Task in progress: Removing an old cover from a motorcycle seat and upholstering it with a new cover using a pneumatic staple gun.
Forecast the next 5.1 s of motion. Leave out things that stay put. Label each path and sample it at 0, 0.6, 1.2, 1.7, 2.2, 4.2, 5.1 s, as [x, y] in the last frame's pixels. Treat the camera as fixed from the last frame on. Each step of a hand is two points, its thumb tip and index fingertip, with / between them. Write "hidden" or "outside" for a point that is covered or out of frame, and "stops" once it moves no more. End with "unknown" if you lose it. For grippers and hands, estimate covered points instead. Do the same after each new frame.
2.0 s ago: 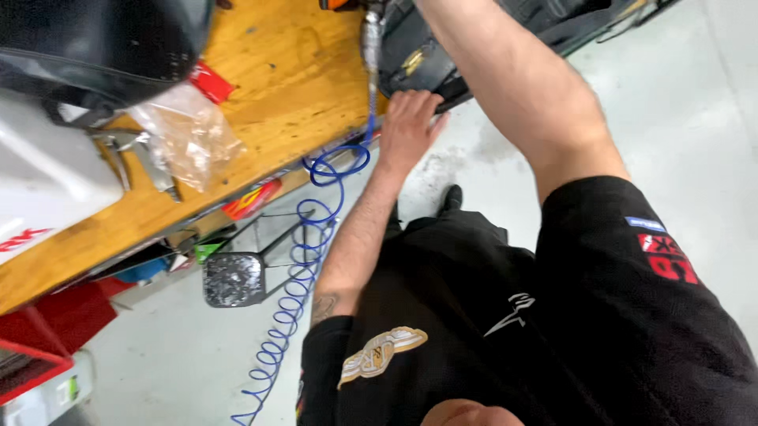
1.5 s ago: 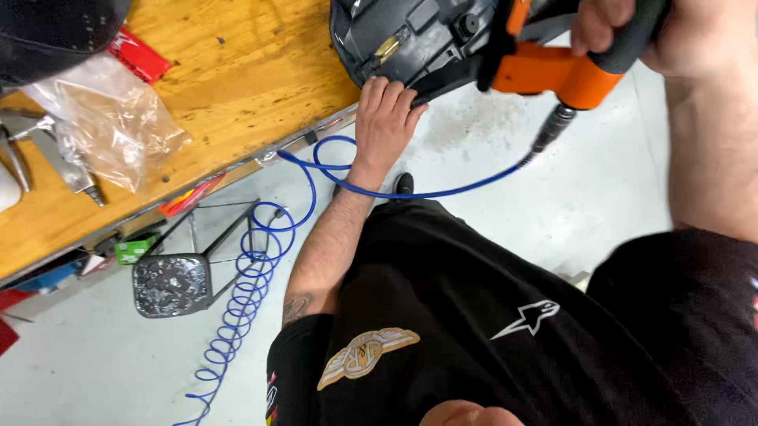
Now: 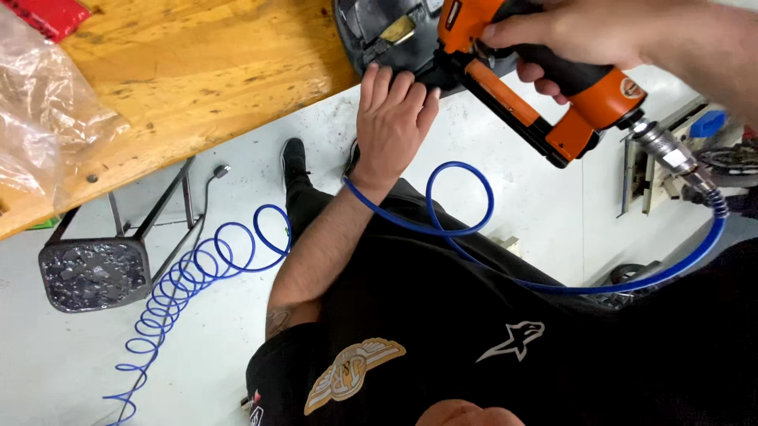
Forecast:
orange pneumatic staple gun: [533, 69] [553, 96] [579, 118] [564, 114] [534, 103] hidden hidden
black motorcycle seat with cover: [397, 30] [411, 49] [405, 39] [392, 33] [377, 56] [377, 67] [419, 20]
blue coiled air hose: [219, 254] [231, 255] [226, 273] [231, 283] [221, 259] hidden hidden
left hand: [436, 88]/[418, 101] [441, 90]/[432, 93] [422, 84]/[407, 79] [413, 67]/[404, 61] [398, 61]/[405, 60] [395, 76]/[409, 69] [419, 67]/[407, 66]
right hand: [487, 41]/[484, 57] [513, 64]/[500, 74] [561, 81]/[534, 93] [536, 90]/[522, 98] [482, 77]/[483, 92] unknown

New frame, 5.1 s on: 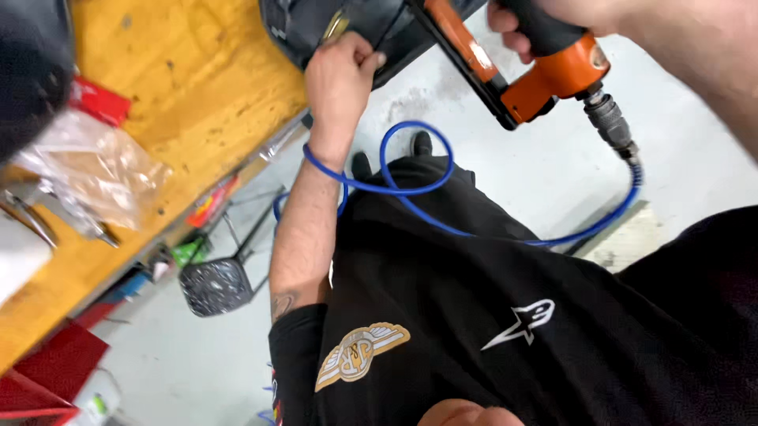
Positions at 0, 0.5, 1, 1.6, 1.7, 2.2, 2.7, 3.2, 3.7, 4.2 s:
orange pneumatic staple gun: hidden [679, 5] outside [211, 28] [192, 29] [197, 33] [187, 57] [193, 63] [196, 57] [204, 57]
black motorcycle seat with cover: [343, 24] outside outside outside stops
blue coiled air hose: hidden [380, 169] [400, 196] [283, 289] [283, 292] [271, 301] [246, 248] [293, 241] [287, 230] [290, 235]
left hand: [381, 59]/[365, 63] [397, 65]/[387, 54] [404, 82]/[385, 61] [285, 237]/[297, 228] [294, 235]/[305, 233] [270, 181]/[257, 185] [270, 150]/[276, 165] [258, 133]/[284, 155] [267, 139]/[279, 150] [361, 124]/[345, 110]

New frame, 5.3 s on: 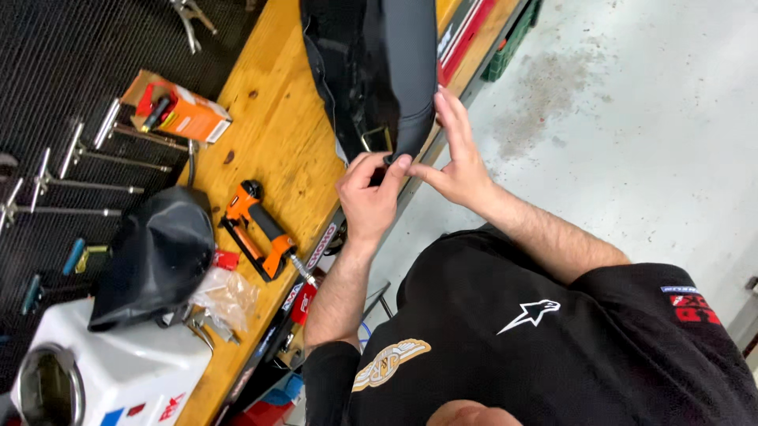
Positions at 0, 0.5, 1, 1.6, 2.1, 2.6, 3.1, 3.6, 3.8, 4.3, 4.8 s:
black motorcycle seat with cover: [377, 65] [370, 67] [332, 79] [333, 26] [354, 15] [359, 38] [372, 42] [357, 44] [358, 88] [367, 142] [365, 111]
left hand: [403, 156]/[399, 160] [374, 147]/[375, 153] [301, 139]/[316, 143] [315, 152]/[321, 161] [374, 196]/[369, 192] [382, 202]/[381, 198] [406, 206]/[402, 204] [382, 193]/[379, 192] [376, 184]/[372, 184] [384, 185]/[382, 187] [387, 183]/[375, 186]
right hand: [403, 166]/[441, 93] [404, 154]/[418, 84] [345, 142]/[317, 92] [346, 174]/[318, 150] [384, 199]/[363, 180] [392, 203]/[384, 184] [410, 206]/[407, 192] [393, 197]/[386, 186] [381, 190]/[374, 182] [383, 190]/[384, 183] [388, 183]/[381, 180]

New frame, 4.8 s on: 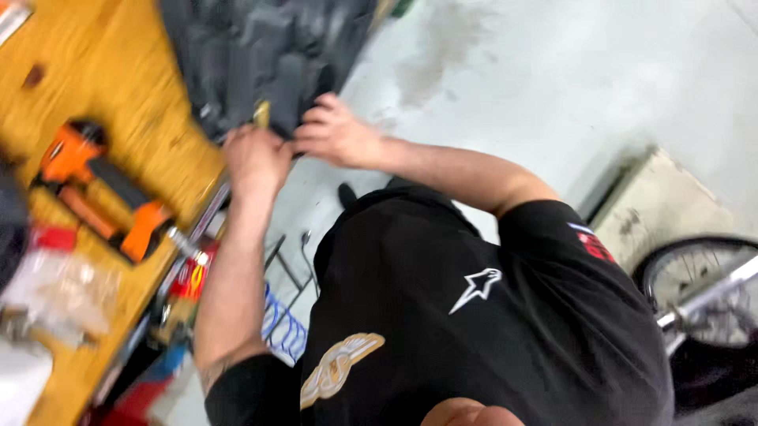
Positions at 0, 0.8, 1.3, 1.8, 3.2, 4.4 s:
black motorcycle seat with cover: [267, 50] [274, 95] [275, 96] [275, 94] [269, 107] [269, 110]
left hand: [294, 146]/[279, 148] [298, 162]/[291, 158] [300, 168]/[293, 152] [298, 166]/[289, 153] [300, 161]/[293, 145] [292, 150]/[294, 143]
right hand: [302, 152]/[291, 147] [299, 159]/[296, 150] [307, 160]/[299, 149] [305, 162]/[299, 150] [295, 156]/[298, 151] [373, 142]/[372, 143]

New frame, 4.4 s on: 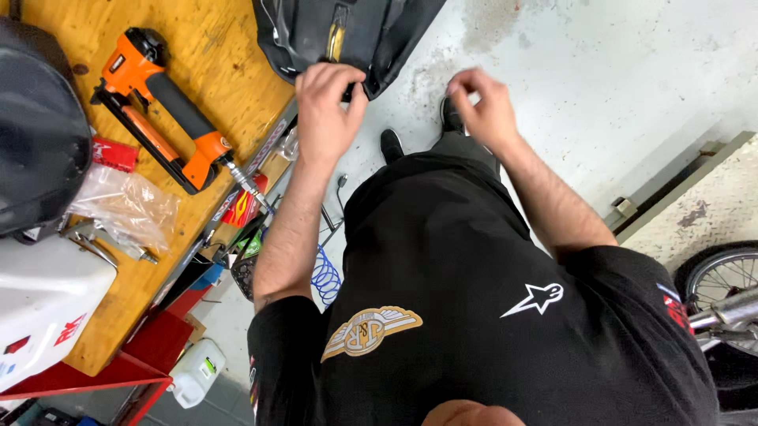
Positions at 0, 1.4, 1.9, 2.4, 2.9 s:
black motorcycle seat with cover: [343, 33] [360, 14] [361, 17] [351, 11] outside
left hand: [363, 87]/[365, 78] [276, 42]/[274, 67] [272, 28]/[274, 55] [279, 19]/[262, 50] [277, 17]/[274, 47]
right hand: [452, 86]/[451, 88] [406, 94]/[407, 98] [391, 102]/[394, 103] [387, 100]/[389, 93] [405, 75]/[398, 75]

